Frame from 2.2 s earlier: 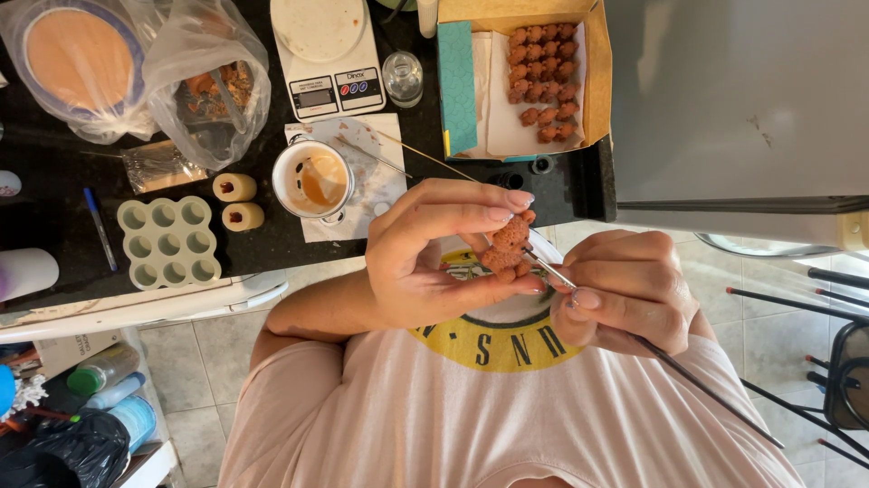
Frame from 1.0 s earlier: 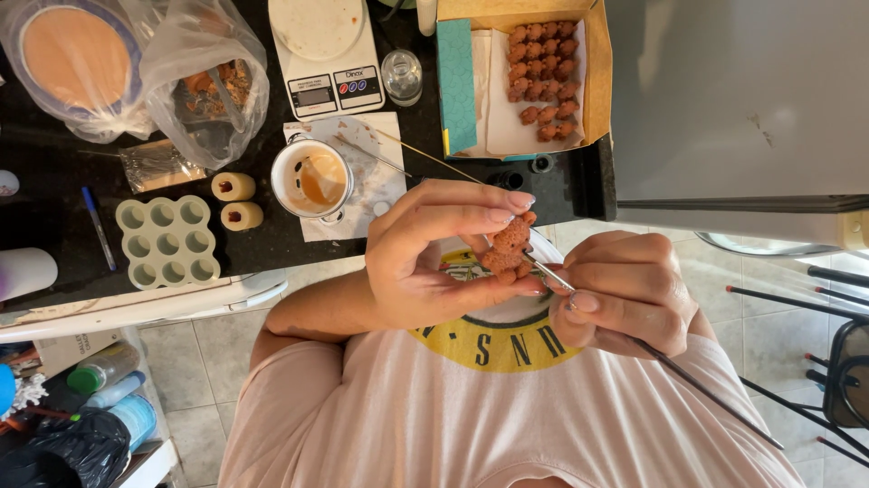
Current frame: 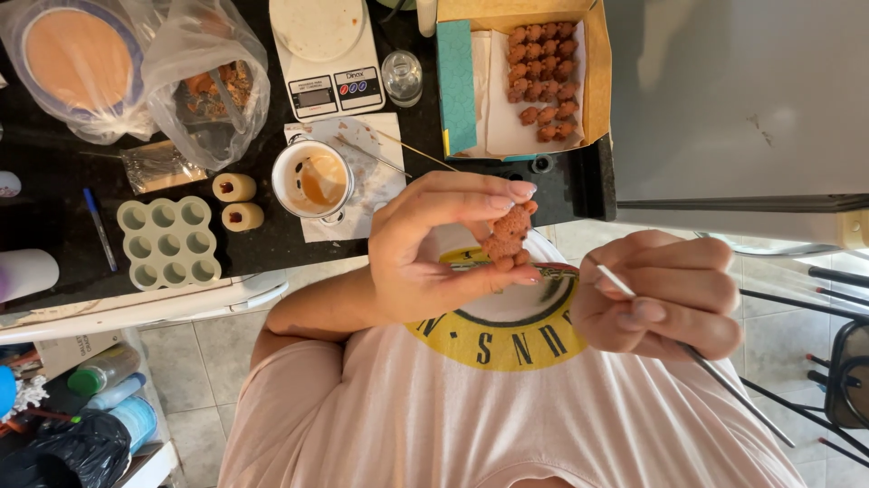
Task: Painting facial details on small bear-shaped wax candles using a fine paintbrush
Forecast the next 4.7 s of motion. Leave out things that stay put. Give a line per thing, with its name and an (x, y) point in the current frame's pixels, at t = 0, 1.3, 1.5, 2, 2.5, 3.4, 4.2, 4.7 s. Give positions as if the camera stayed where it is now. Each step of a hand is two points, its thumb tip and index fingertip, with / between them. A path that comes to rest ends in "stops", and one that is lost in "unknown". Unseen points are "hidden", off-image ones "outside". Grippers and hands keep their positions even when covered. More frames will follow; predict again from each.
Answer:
fine paintbrush: (690, 351) (647, 327) (645, 326) (645, 327) (648, 328) (651, 328) (738, 273) (700, 235)
brown wax bear candle: (509, 235) (501, 233) (502, 234) (503, 235) (503, 235) (505, 236) (511, 242) (512, 252)
left hand: (534, 278)/(502, 204) (520, 276)/(486, 201) (523, 278)/(488, 203) (525, 279)/(489, 204) (525, 279)/(489, 204) (527, 278)/(491, 203) (525, 293)/(506, 205) (516, 301)/(518, 213)
right hand: (645, 307)/(644, 305) (569, 282)/(580, 271) (569, 283)/(579, 271) (572, 285)/(581, 272) (570, 284)/(579, 274) (572, 283)/(582, 273) (671, 251)/(687, 249) (619, 253)/(630, 229)

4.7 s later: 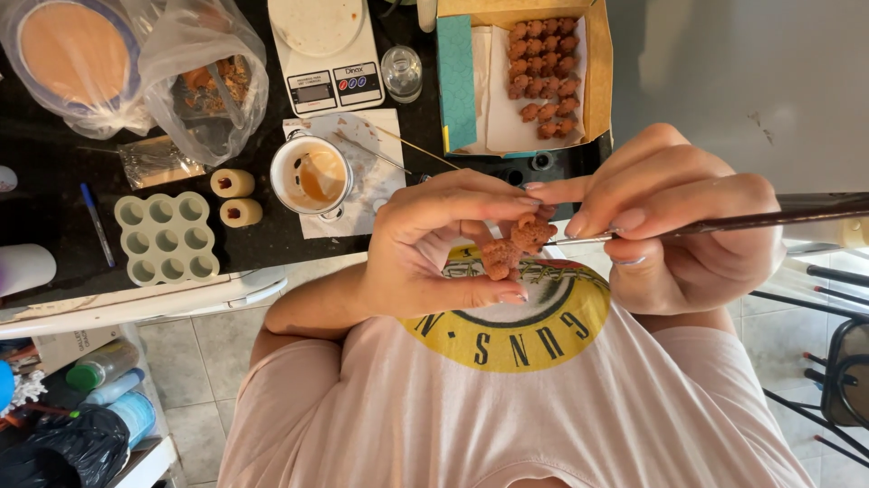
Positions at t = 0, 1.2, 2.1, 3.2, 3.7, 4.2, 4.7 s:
fine paintbrush: (713, 225) (704, 236) (706, 238) (764, 221) (761, 226) (772, 226) (757, 200)
brown wax bear candle: (517, 244) (513, 243) (517, 243) (508, 209) (647, 60) (613, 58) (576, 79)
left hand: (521, 294)/(524, 204) (518, 299)/(521, 207) (520, 300)/(521, 209) (512, 260)/(508, 176) (527, 151)/(520, 99) (514, 119)/(516, 87) (493, 133)/(501, 108)
right hand: (629, 244)/(639, 220) (608, 243)/(625, 231) (614, 244)/(631, 231) (814, 241)/(803, 198) (773, 221)/(766, 220) (748, 218)/(742, 224) (722, 194)/(718, 198)

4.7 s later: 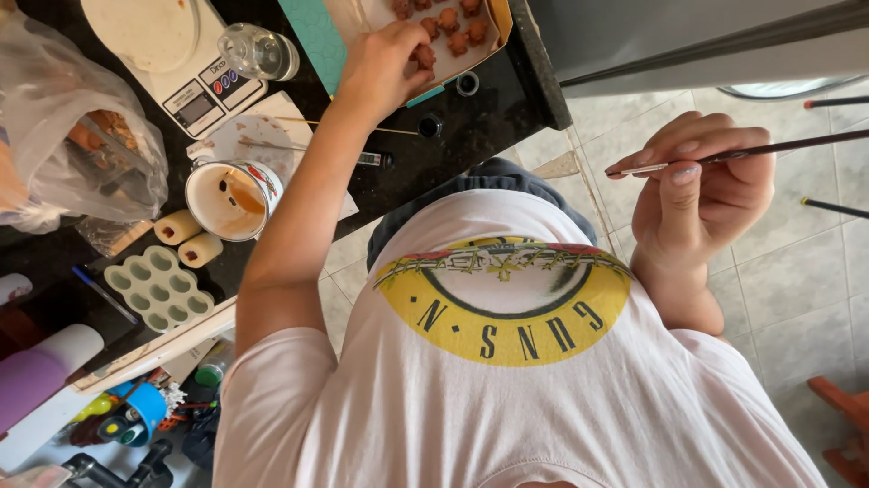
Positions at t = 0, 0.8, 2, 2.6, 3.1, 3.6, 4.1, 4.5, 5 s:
fine paintbrush: (744, 152) (739, 150) (790, 156) (652, 128) (564, 120) (564, 115) (678, 132) outside outside
brown wax bear candle: (424, 56) (475, 65) stops
brown wax bear candle: (458, 43) (458, 43) (480, 27) (435, 75) (454, 164) (461, 169) (457, 196) (427, 340) (390, 414)
left hand: (429, 76)/(423, 44) (420, 68)/(405, 44) (472, 32)/(471, 21) (442, 85)/(451, 53) (447, 159)/(455, 134) (470, 193)/(463, 142) (475, 252)/(453, 168) (441, 413)/(359, 376) outside
right hand: (685, 158)/(689, 152) (682, 156)/(681, 153) (713, 159)/(710, 161) (572, 130)/(572, 126) (528, 96)/(525, 86) (531, 92)/(528, 82) (612, 106)/(610, 98) (538, 448)/(576, 442) outside

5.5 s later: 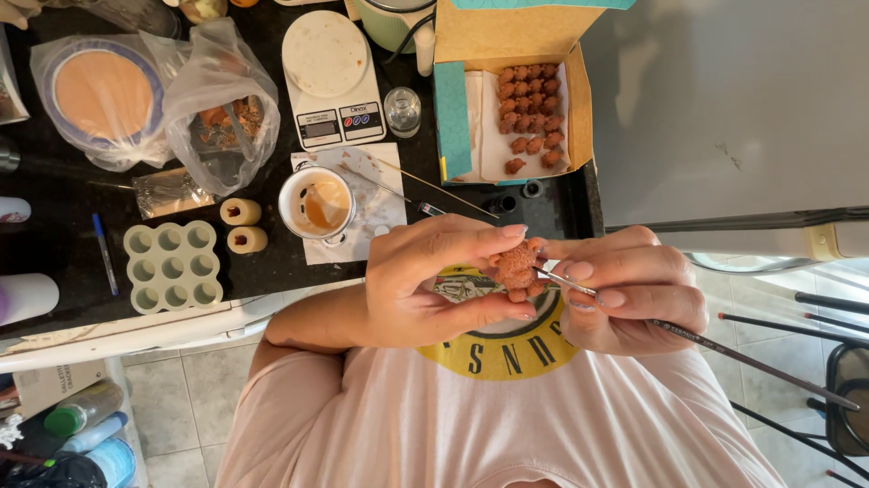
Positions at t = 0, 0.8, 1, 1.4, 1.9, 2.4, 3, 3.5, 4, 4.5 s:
fine paintbrush: (693, 336) (693, 336) (696, 337) (704, 335) (699, 341) (688, 332) (690, 332) (692, 330) (691, 331) (726, 324)
right hand: (582, 296)/(613, 300) (578, 295)/(612, 302) (578, 294)/(614, 302) (603, 301)/(634, 302) (591, 301)/(623, 303) (577, 289)/(609, 293) (582, 291)/(615, 296) (583, 294)/(614, 295) (581, 292)/(612, 296) (632, 289)/(655, 297)

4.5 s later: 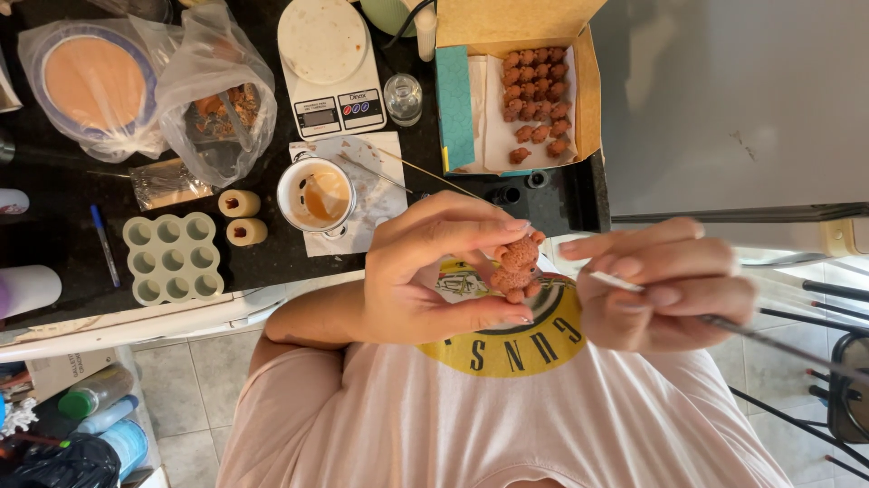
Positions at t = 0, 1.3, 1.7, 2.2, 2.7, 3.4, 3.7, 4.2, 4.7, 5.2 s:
fine paintbrush: (733, 328) (698, 205) (694, 213) (691, 215) (688, 222) stops
right hand: (635, 291)/(659, 298) (565, 245)/(585, 217) (567, 255)/(590, 218) (561, 253)/(584, 221) (564, 257)/(588, 223) (565, 255)/(589, 227) (570, 256)/(595, 230) (564, 250)/(585, 229) (565, 249)/(586, 233) (578, 251)/(607, 226)

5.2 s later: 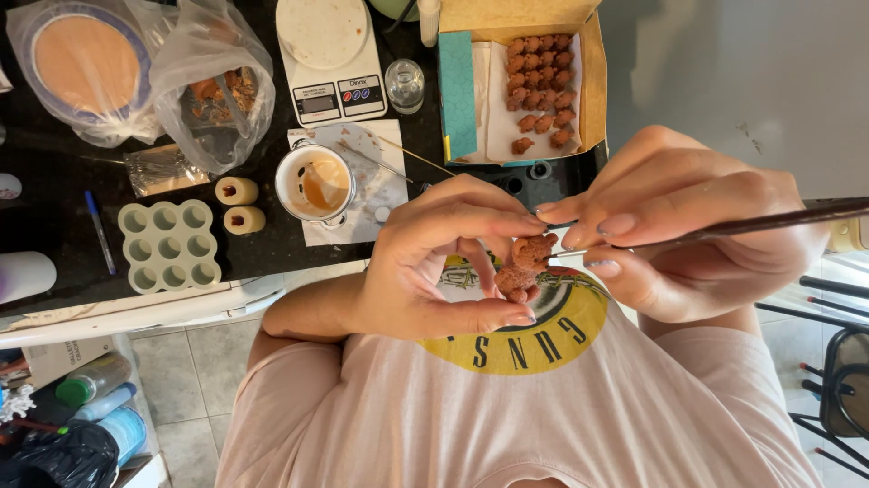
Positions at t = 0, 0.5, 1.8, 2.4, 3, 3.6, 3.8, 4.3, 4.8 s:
fine paintbrush: (713, 232) (654, 363) (621, 372) (622, 373) (623, 374) (724, 375) (791, 354) (793, 309) (769, 304)
brown wax bear candle: (524, 267) (500, 251) (496, 260) (498, 260) (496, 260) (504, 220) (514, 201) (547, 105) (547, 116)
left hand: (528, 318)/(535, 227) (536, 274)/(470, 232) (520, 273)/(471, 258) (525, 276)/(473, 260) (525, 271)/(472, 259) (516, 265)/(485, 192) (523, 247)/(501, 162) (550, 134)/(556, 86) (542, 134)/(555, 109)
right hand: (592, 254)/(624, 230) (608, 329)/(600, 317) (546, 315)/(579, 328) (548, 317)/(586, 334) (543, 316)/(583, 331) (697, 350)/(719, 355) (784, 342)/(814, 352) (783, 263)/(784, 275) (757, 265)/(756, 273)

